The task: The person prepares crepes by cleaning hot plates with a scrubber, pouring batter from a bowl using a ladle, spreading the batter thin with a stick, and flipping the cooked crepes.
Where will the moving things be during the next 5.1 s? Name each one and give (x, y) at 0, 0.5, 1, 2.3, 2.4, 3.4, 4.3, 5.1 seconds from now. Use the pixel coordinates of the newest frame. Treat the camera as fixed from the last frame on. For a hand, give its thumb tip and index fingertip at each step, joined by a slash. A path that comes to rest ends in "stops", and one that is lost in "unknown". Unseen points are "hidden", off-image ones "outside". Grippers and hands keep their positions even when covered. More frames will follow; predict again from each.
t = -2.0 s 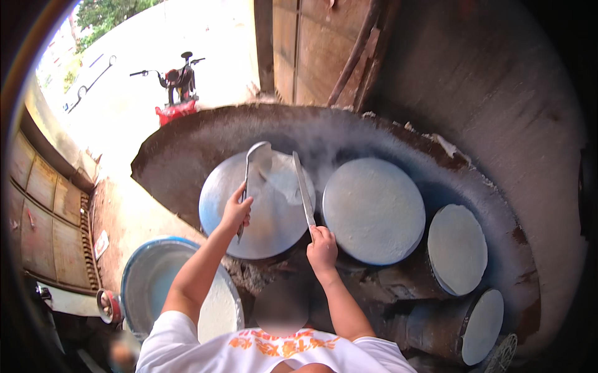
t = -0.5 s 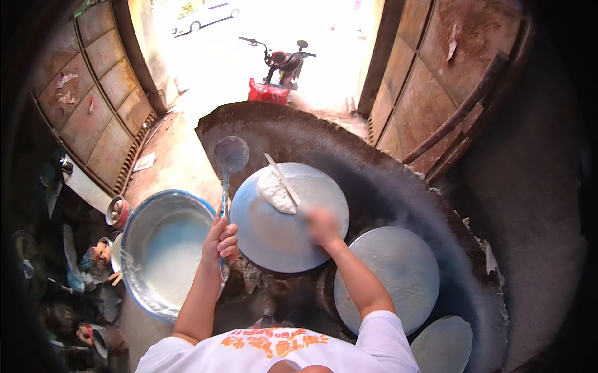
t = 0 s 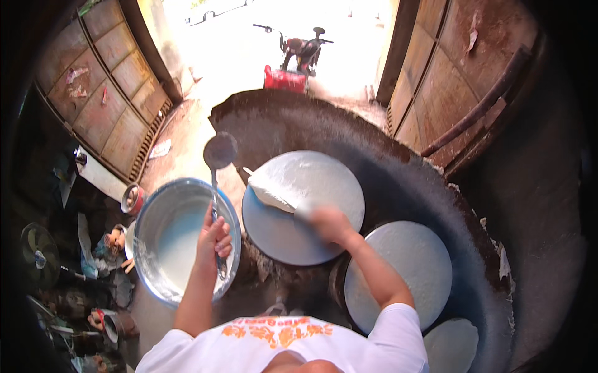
metal ladle: (215, 191) (216, 203) (228, 240) (159, 213) (159, 214) (285, 224) (292, 208) (249, 314)
long flat spreading stick with wooden handle: (282, 200) (298, 216) (296, 232) (251, 255) (256, 263) (352, 248) (345, 248) (288, 287)
left hand: (220, 219)/(213, 202) (226, 230)/(218, 210) (233, 269)/(229, 248) (159, 257)/(164, 228) (159, 257)/(164, 228) (271, 267)/(277, 235) (290, 213)/(281, 219) (238, 319)/(228, 332)
right hand: (322, 229)/(314, 222) (342, 232)/(331, 222) (329, 254)/(322, 249) (251, 278)/(257, 270) (255, 286)/(262, 278) (335, 278)/(343, 268) (318, 290)/(323, 281) (283, 318)/(292, 310)

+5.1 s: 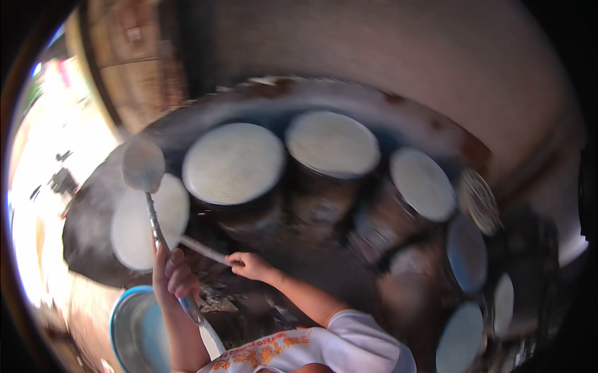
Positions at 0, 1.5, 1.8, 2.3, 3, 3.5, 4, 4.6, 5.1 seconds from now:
metal ladle: (154, 219) (480, 259) (480, 250) (478, 233) (473, 241) (460, 258) (448, 277) (446, 281) (508, 243)
long flat spreading stick with wooden handle: (207, 251) (480, 282) (482, 277) (487, 281) (486, 264) (480, 257) (469, 261) (467, 262) (466, 285)
left hand: (165, 243)/(169, 252) (469, 263)/(477, 259) (467, 253)/(475, 250) (466, 243)/(471, 235) (461, 258)/(465, 247) (448, 274)/(450, 264) (438, 286)/(441, 278) (432, 290)/(437, 283) (504, 258)/(502, 249)
right hand: (238, 268)/(232, 257) (461, 294)/(467, 291) (462, 296)/(466, 291) (469, 297)/(474, 291) (479, 290)/(481, 282) (478, 285)/(479, 278) (473, 291)/(474, 282) (474, 293)/(474, 286) (467, 316)/(469, 307)

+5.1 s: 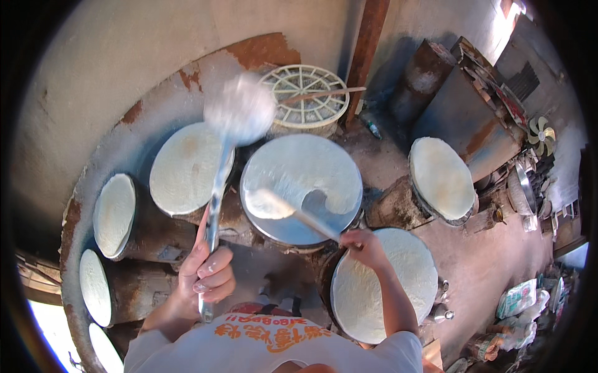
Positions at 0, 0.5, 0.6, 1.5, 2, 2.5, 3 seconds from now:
metal ladle: (218, 186) (58, 226) (31, 237) (128, 193) (196, 188) (247, 196) (265, 185)
long flat spreading stick with wooden handle: (308, 220) (258, 218) (237, 202) (285, 259) (305, 260) (325, 250) (357, 222)
left hand: (201, 241)/(214, 208) (57, 297)/(53, 228) (47, 297)/(42, 250) (132, 238)/(132, 206) (191, 244)/(191, 207) (238, 241)/(240, 206) (259, 224)/(262, 196)
right hand: (349, 251)/(340, 241) (257, 249)/(264, 239) (234, 221)/(240, 218) (276, 283)/(282, 276) (305, 285)/(308, 276) (323, 284)/(325, 275) (351, 250)/(353, 240)

